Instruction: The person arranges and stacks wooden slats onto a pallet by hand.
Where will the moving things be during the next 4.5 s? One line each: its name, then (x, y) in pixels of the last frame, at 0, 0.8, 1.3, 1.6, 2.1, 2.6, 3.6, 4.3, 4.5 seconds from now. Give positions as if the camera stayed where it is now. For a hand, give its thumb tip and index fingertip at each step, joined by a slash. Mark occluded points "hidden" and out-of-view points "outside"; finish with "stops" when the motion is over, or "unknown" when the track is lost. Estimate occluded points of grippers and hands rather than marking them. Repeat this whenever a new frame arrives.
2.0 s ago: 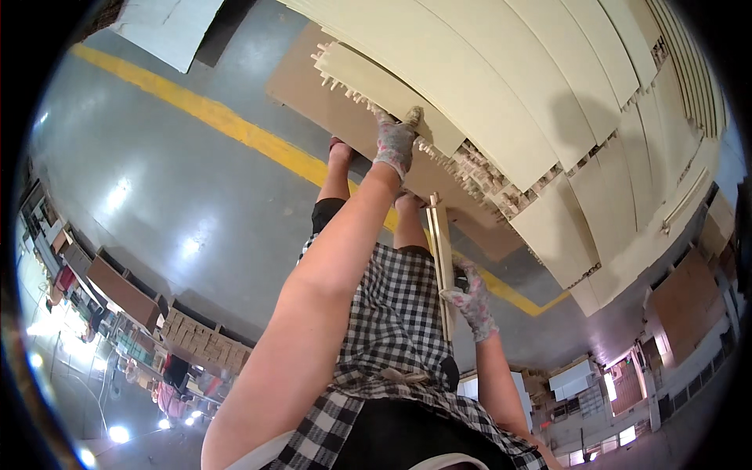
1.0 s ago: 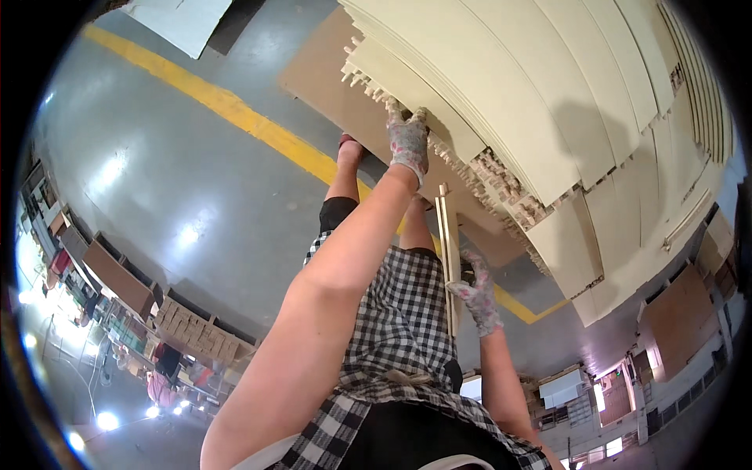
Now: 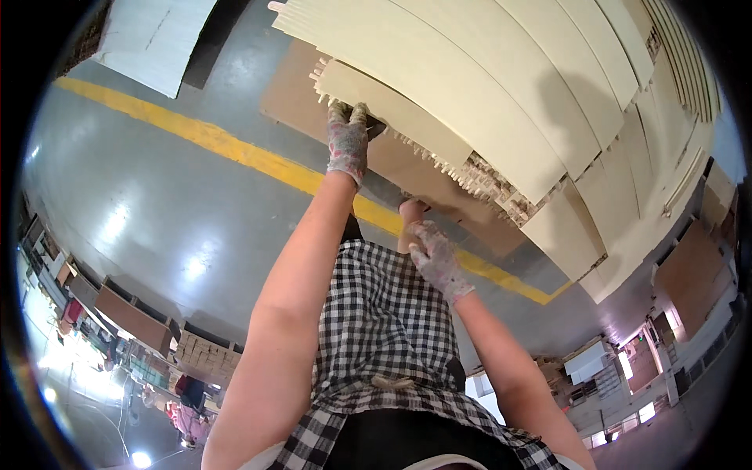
cream wooden slat: hidden hidden (594, 209) (594, 209) (576, 214) (594, 179) (633, 171) (309, 181) (288, 125)
left hand: (360, 103)/(362, 101) (335, 75)/(322, 63) (316, 86)/(311, 75) (343, 171)/(343, 162) (506, 281)/(534, 263) (501, 267)/(531, 245) (542, 303)/(562, 264) (311, 192)/(305, 172) (285, 126)/(283, 114)
right hand: (414, 246)/(411, 230) (446, 158)/(431, 154) (425, 176)/(416, 175) (568, 238)/(585, 217) (571, 240)/(594, 204) (585, 214)/(616, 173) (622, 232)/(662, 191) (371, 300)/(376, 247) (399, 292)/(403, 253)

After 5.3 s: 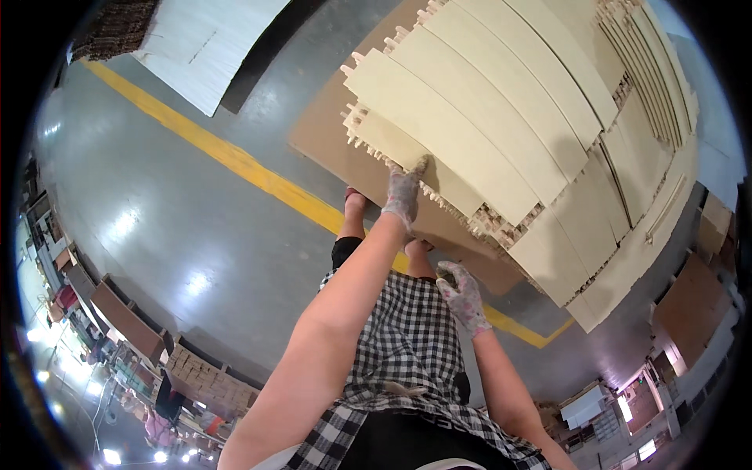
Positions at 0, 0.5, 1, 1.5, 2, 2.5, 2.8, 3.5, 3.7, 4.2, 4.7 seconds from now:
cream wooden slat: (628, 151) (628, 151) (628, 151) (628, 151) (634, 130) (626, 149) (611, 158) (561, 263) (415, 269) (382, 163) (396, 160)
left hand: (422, 161)/(404, 150) (375, 136)/(348, 134) (351, 124)/(343, 113) (331, 138)/(321, 129) (553, 254)/(578, 230) unknown
right hand: (440, 282)/(443, 266) (444, 298)/(446, 278) (439, 211)/(433, 204) (458, 266)/(445, 254) (617, 160)/(630, 140) (628, 162)/(631, 144) (603, 175)/(623, 144) (547, 311)/(588, 271) (421, 307)/(444, 255) (409, 304)/(413, 281) (425, 288)/(427, 274)

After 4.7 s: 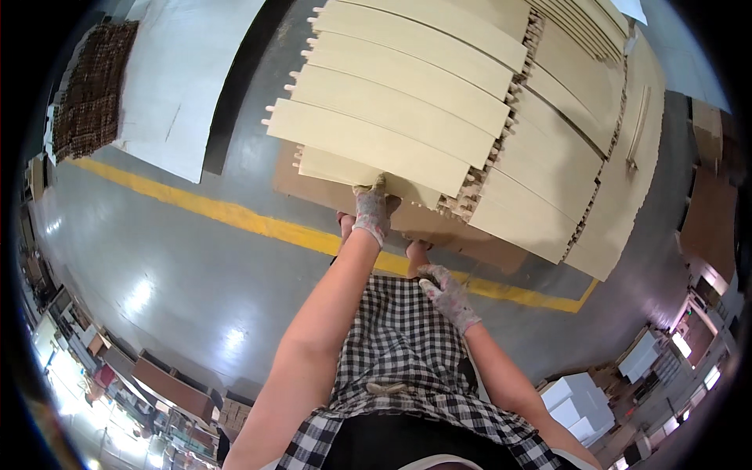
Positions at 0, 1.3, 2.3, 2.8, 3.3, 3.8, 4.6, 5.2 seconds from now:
cream wooden slat: (367, 143) (367, 143) (367, 143) (367, 143) (367, 143) (367, 143) (393, 197) (406, 187)
left hand: (381, 177)/(372, 175) (311, 158)/(305, 148) (293, 152)/(288, 143) (282, 161)/(271, 153) (274, 167)/(266, 161) (311, 150)/(299, 94) (321, 209)/(327, 175) (334, 171)/(332, 144)
right hand: (423, 282)/(422, 270) (459, 243)/(452, 229) (498, 227)/(505, 228) (577, 262)/(569, 250) (545, 277)/(534, 265) (445, 214)/(477, 178) (432, 225)/(439, 222) (437, 209)/(438, 207)

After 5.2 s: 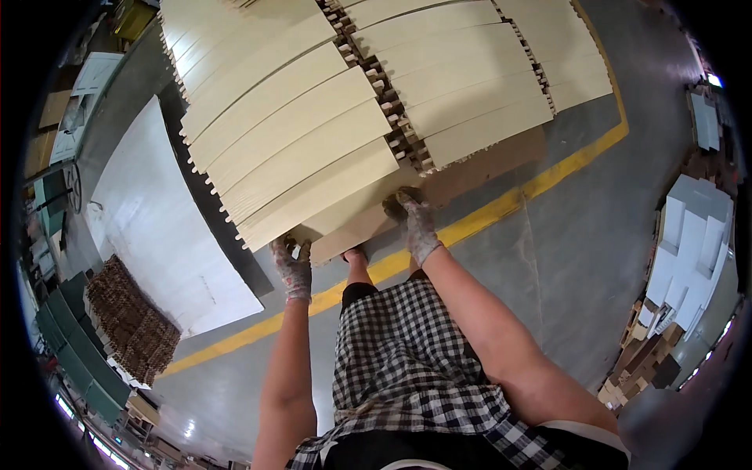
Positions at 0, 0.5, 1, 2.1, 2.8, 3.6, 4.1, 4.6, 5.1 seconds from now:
cream wooden slat: (358, 206) (342, 217) hidden hidden hidden hidden hidden hidden hidden
cream wooden slat: (320, 195) (320, 195) (325, 198) (339, 234) (348, 220) (355, 210) hidden hidden hidden
cream wooden slat: hidden hidden hidden (331, 195) (331, 195) (331, 195) (340, 206) (335, 205) (340, 213)
left hand: (304, 245)/(283, 230) (246, 245)/(237, 232) (259, 252)/(248, 243) (288, 283)/(277, 265) (289, 258)/(282, 250) (282, 250)/(271, 240) (282, 246)/(276, 237) (284, 246)/(269, 239) (285, 241)/(280, 234)
right hand: (400, 195)/(401, 191) (367, 194)/(373, 183) (354, 194)/(356, 191) (355, 233)/(357, 225) (358, 216)/(371, 220) (372, 203)/(375, 215) (392, 196)/(389, 207) (389, 189)/(385, 201) (387, 187)/(383, 190)

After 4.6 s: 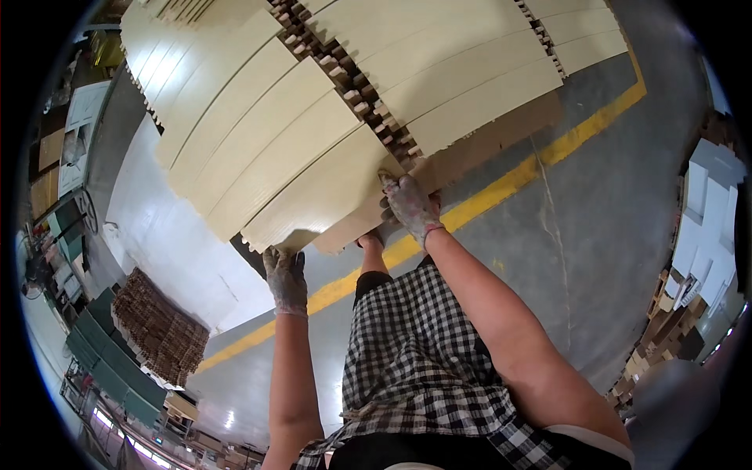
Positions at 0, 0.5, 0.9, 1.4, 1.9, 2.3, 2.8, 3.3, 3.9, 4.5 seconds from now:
cream wooden slat: (331, 200) (338, 207) (348, 204) (366, 196) (356, 203) (327, 224) (327, 224) hidden hidden hidden
cream wooden slat: hidden hidden hidden (280, 171) (280, 171) (282, 167) (296, 165) (273, 185) (343, 215) (337, 200)
left hand: (284, 249)/(271, 241) (285, 243)/(281, 235) (296, 238)/(289, 227) (265, 251)/(247, 241) (228, 131)/(193, 95) (201, 205)/(188, 199) (235, 206)/(230, 196) (225, 232)/(221, 213) (284, 258)/(280, 240) (279, 254)/(281, 245)
right hand: (384, 178)/(383, 190) (383, 176)/(381, 178) (394, 168)/(390, 164) (424, 156)/(413, 158) (406, 171)/(401, 184) (364, 143)/(388, 121) (366, 118)/(395, 110) (349, 141)/(367, 127) (400, 185)/(413, 175) (366, 193)/(384, 189)

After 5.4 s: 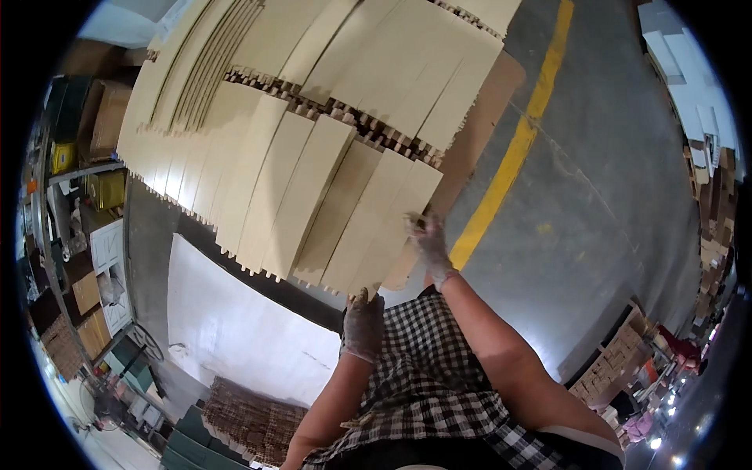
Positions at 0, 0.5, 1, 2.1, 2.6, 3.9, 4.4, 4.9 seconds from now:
cream wooden slat: (394, 229) (394, 229) (410, 241) (357, 218) (374, 229) (327, 178) (330, 187) (336, 191)
cream wooden slat: hidden hidden hidden (275, 193) (275, 193) (284, 157) (279, 159) (286, 157)
left hand: (367, 295)/(367, 287) (342, 304)/(327, 292) (352, 297)/(351, 293) (309, 284)/(294, 270) (337, 299)/(339, 290) (283, 188)/(257, 172) (284, 180)/(267, 174) (294, 177)/(284, 169)
right hand: (401, 217)/(416, 208) (399, 232)/(409, 228) (424, 247)/(425, 233) (346, 233)/(355, 228) (384, 236)/(385, 222) (315, 197)/(328, 190) (330, 186)/(334, 181) (335, 178)/(339, 176)

